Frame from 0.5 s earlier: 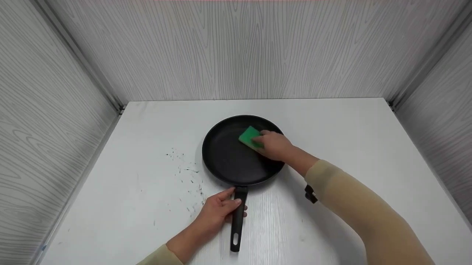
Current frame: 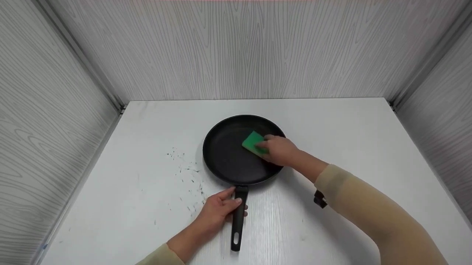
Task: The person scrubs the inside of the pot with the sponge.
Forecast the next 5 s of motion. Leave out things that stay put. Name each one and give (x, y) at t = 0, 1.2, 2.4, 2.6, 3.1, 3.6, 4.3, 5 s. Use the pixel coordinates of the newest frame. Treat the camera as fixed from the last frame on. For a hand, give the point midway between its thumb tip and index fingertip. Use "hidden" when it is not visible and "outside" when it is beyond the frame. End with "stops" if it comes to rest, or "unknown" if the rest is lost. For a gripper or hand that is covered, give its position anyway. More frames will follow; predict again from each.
green and yellow sponge: (256, 144) (239, 162) (233, 153) (237, 152) (249, 144) (275, 134) (305, 128) (311, 144)
right hand: (255, 147) (239, 165) (234, 154) (238, 152) (251, 144) (278, 135) (306, 129) (312, 143)

